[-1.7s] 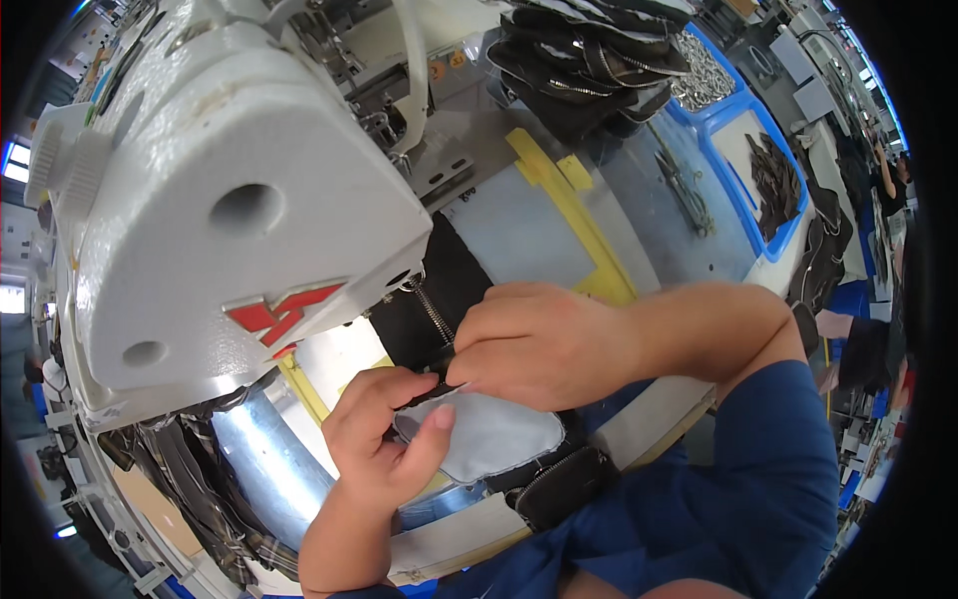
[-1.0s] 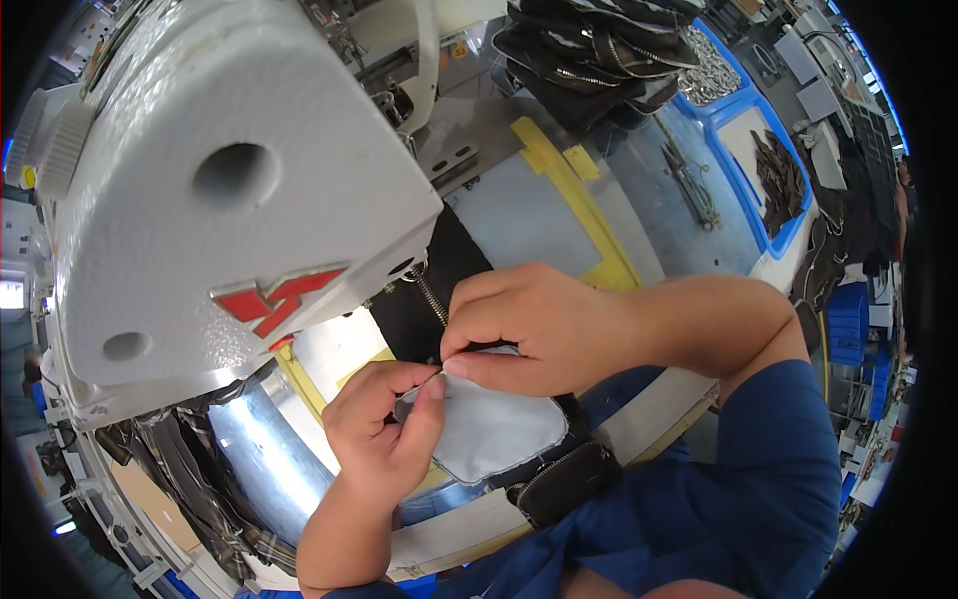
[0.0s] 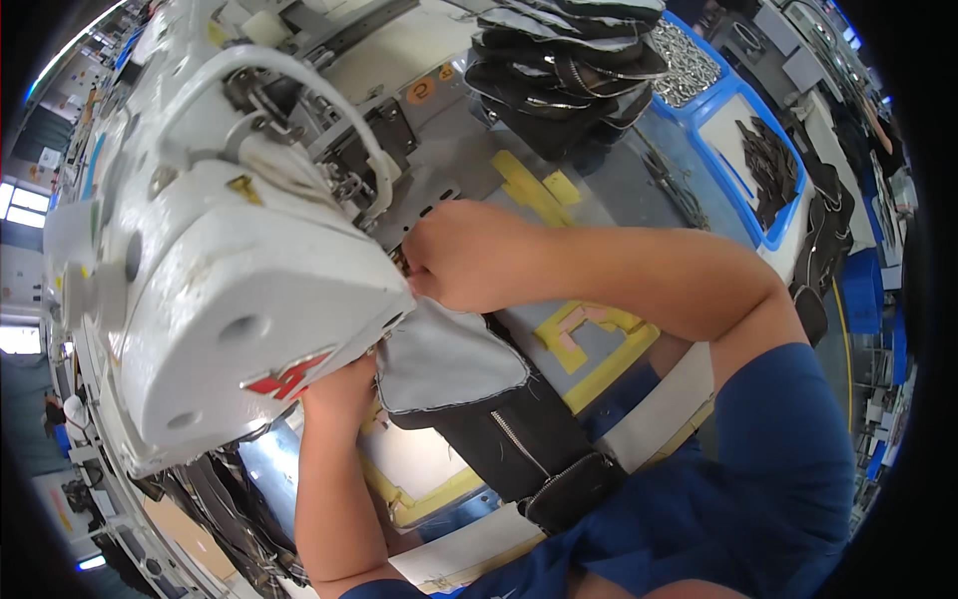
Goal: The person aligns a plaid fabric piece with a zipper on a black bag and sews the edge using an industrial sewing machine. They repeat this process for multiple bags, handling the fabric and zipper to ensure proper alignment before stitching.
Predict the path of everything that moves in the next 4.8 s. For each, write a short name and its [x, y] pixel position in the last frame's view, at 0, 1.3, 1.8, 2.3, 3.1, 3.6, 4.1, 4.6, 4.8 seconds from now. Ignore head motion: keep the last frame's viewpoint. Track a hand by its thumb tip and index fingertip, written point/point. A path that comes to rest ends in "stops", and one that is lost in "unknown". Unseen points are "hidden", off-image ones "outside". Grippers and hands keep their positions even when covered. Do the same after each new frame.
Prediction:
left hand: [372, 328]/[359, 307] [376, 323]/[353, 307] [376, 328]/[357, 310] [375, 328]/[361, 313] [408, 408]/[369, 378] [492, 414]/[446, 358] [480, 429]/[444, 363] stops
right hand: [417, 286]/[437, 272] [422, 276]/[442, 263] [423, 272]/[445, 262] [426, 273]/[445, 260] [434, 274]/[448, 263] [440, 268]/[455, 256] [425, 275]/[446, 271] [437, 273]/[453, 265] [434, 273]/[449, 265]

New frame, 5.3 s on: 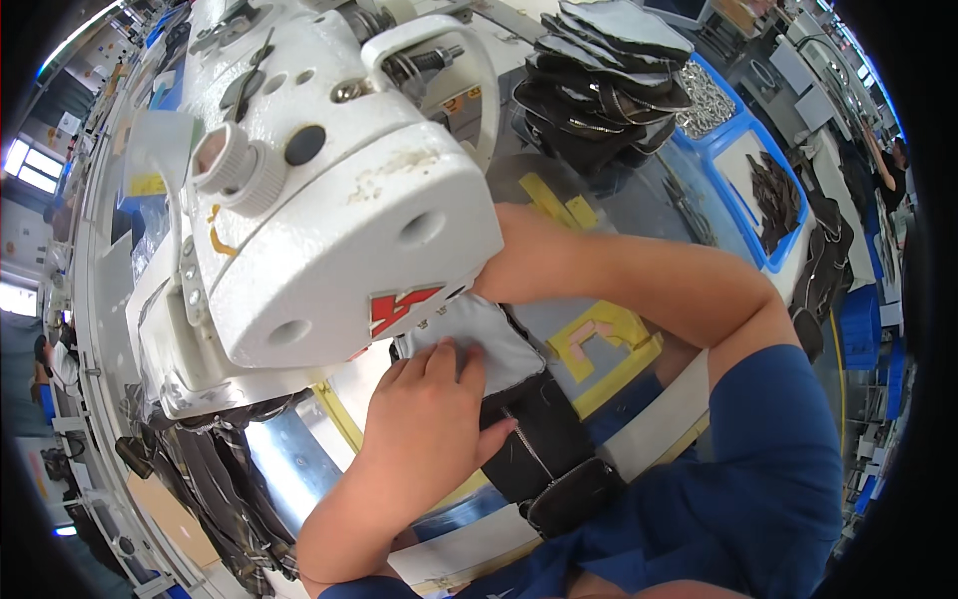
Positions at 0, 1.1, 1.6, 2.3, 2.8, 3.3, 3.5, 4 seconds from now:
black zippered bag panel with gray-lined pocket: [519, 407] [541, 360] [542, 369] [698, 215] hidden [874, 281] [822, 297] [822, 297]
left hand: [503, 427]/[474, 359] outside [498, 399]/[486, 358] [448, 353]/[441, 332] [478, 344]/[471, 323] [479, 361]/[469, 341] [484, 386]/[467, 357] [209, 469]/[208, 481]
right hand: [466, 270]/[471, 264] [498, 259]/[503, 239] [587, 396]/[579, 373] [889, 276]/[873, 234] unknown

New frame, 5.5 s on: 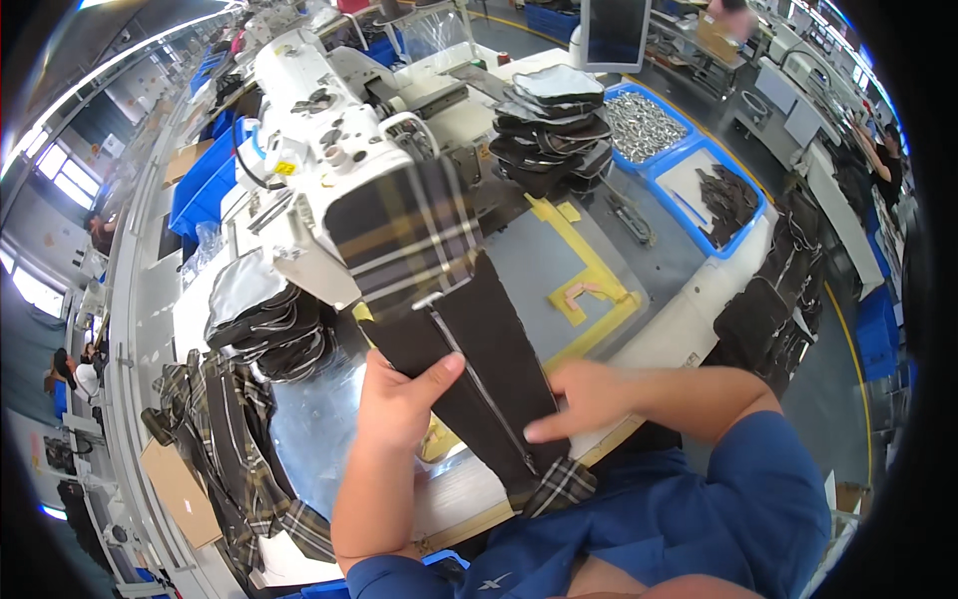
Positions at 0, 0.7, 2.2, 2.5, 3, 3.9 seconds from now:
black zippered bag panel with plaid ends: [461, 347] [496, 378] [483, 395] [488, 396] [488, 401] [493, 429]
left hand: [460, 355]/[455, 326] [496, 391]/[480, 358] [461, 429]/[477, 420] [463, 423]/[473, 426] [455, 425]/[464, 427] [473, 430]/[464, 434]
right hand: [528, 431]/[510, 409] [475, 352]/[454, 324] [470, 390]/[457, 365] [465, 370]/[439, 311] [500, 379]/[486, 369] [498, 406]/[484, 391]

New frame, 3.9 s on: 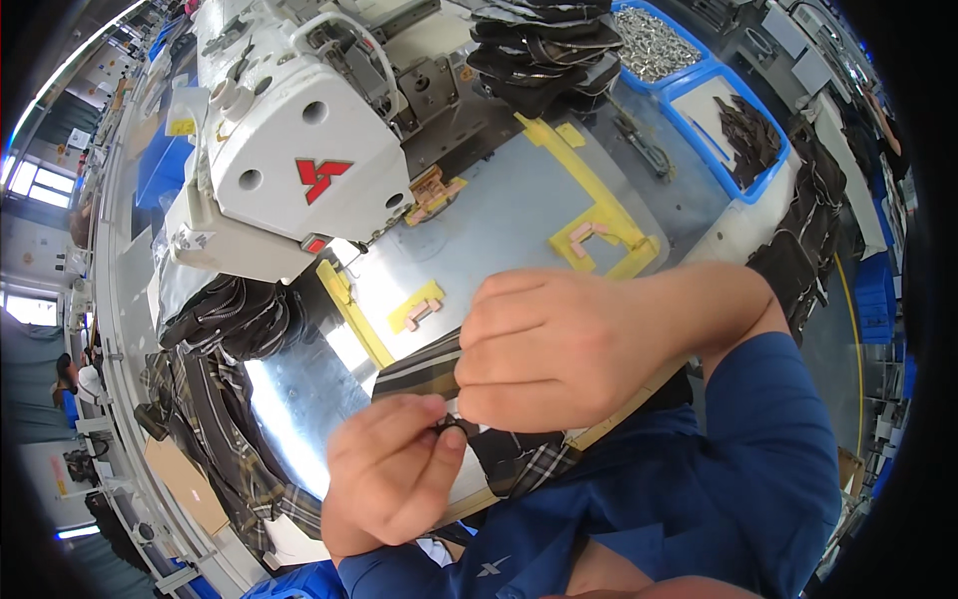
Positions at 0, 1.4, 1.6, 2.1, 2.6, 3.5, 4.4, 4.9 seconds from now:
black zippered bag panel with plaid ends: [486, 437] [470, 418] [472, 429] [515, 319] [517, 313] [516, 313] [513, 325] [510, 311]
left hand: [462, 430]/[451, 442] [469, 460]/[459, 437] [451, 415]/[445, 409] [462, 305]/[412, 266] [513, 308]/[451, 229] [516, 311]/[454, 235] [497, 310]/[441, 238] [503, 307]/[454, 233]
right hand: [491, 410]/[472, 394] [511, 430]/[494, 421] [496, 419]/[475, 406] [459, 223]/[476, 207] [465, 210]/[480, 185] [480, 276]/[467, 239] [644, 87]/[656, 91] [711, 100]/[717, 95]

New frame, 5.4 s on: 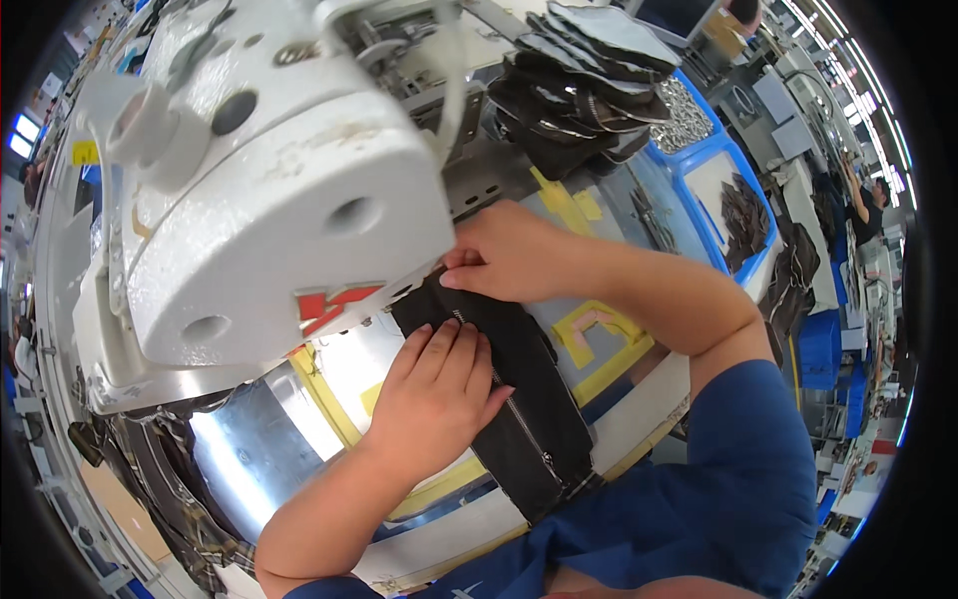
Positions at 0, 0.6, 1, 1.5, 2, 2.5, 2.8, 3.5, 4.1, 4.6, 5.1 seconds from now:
black zippered bag panel with plaid ends: [509, 404] [512, 407] [510, 406] [506, 392] [499, 398] [486, 409] [479, 410] [467, 411] [492, 395] [500, 392] [505, 400]
small dark fabric tab: [445, 270] [448, 305] [446, 309] [442, 298] [426, 287] hidden hidden hidden hidden hidden [435, 291]
silver metal D-ring: hidden hidden hidden hidden hidden hidden hidden hidden [662, 128] [518, 231] [440, 306]
left hand: [499, 392]/[482, 341] [500, 394]/[480, 342] [497, 391]/[471, 334] [481, 378]/[441, 308] [477, 378]/[435, 306] [458, 382]/[405, 311] [455, 384]/[402, 316] [447, 384]/[386, 319] [471, 383]/[427, 310] [481, 381]/[450, 324] [487, 382]/[449, 312]
right hand: [453, 285]/[461, 273] [471, 310]/[453, 296] [467, 310]/[450, 295] [479, 319]/[461, 305] [481, 295]/[458, 294] [452, 308]/[441, 301] [445, 319]/[434, 309] [483, 332]/[463, 308] [664, 129]/[666, 131] [530, 250]/[518, 217] [464, 305]/[453, 299]

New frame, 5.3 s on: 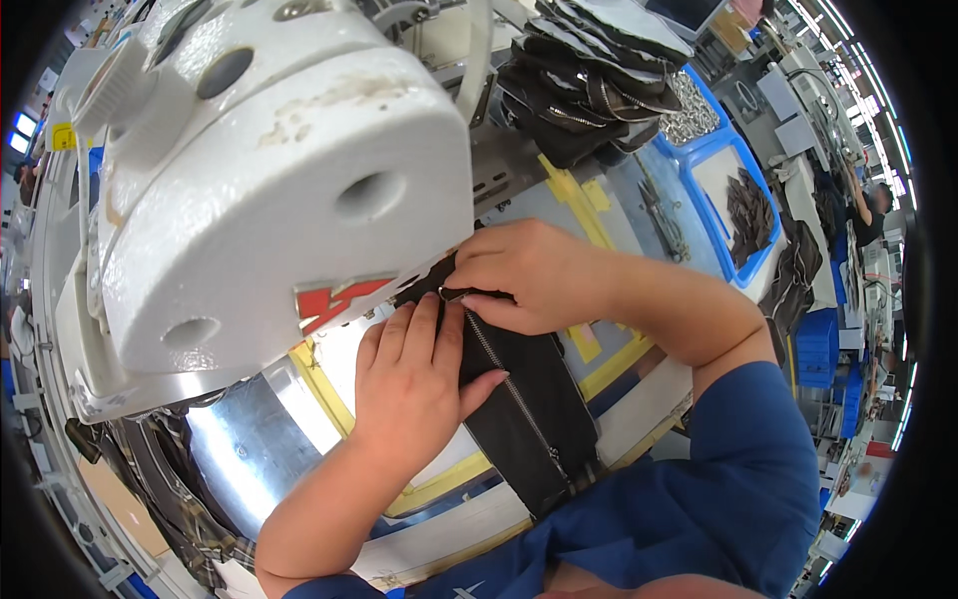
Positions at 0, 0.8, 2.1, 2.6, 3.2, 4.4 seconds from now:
black zippered bag panel with plaid ends: [513, 392] [513, 387] [481, 404] stops
silver metal D-ring: [451, 295] [453, 278] [414, 287] [412, 289] hidden hidden
left hand: [493, 375]/[452, 302] [491, 379]/[450, 295] [449, 350]/[404, 299] [443, 353]/[401, 299] [483, 384]/[401, 296] [475, 398]/[403, 286]
right hand: [473, 300]/[466, 289] [490, 292]/[466, 273] [440, 291]/[423, 272] [440, 302]/[425, 283] [447, 331]/[423, 280] [438, 361]/[423, 281]

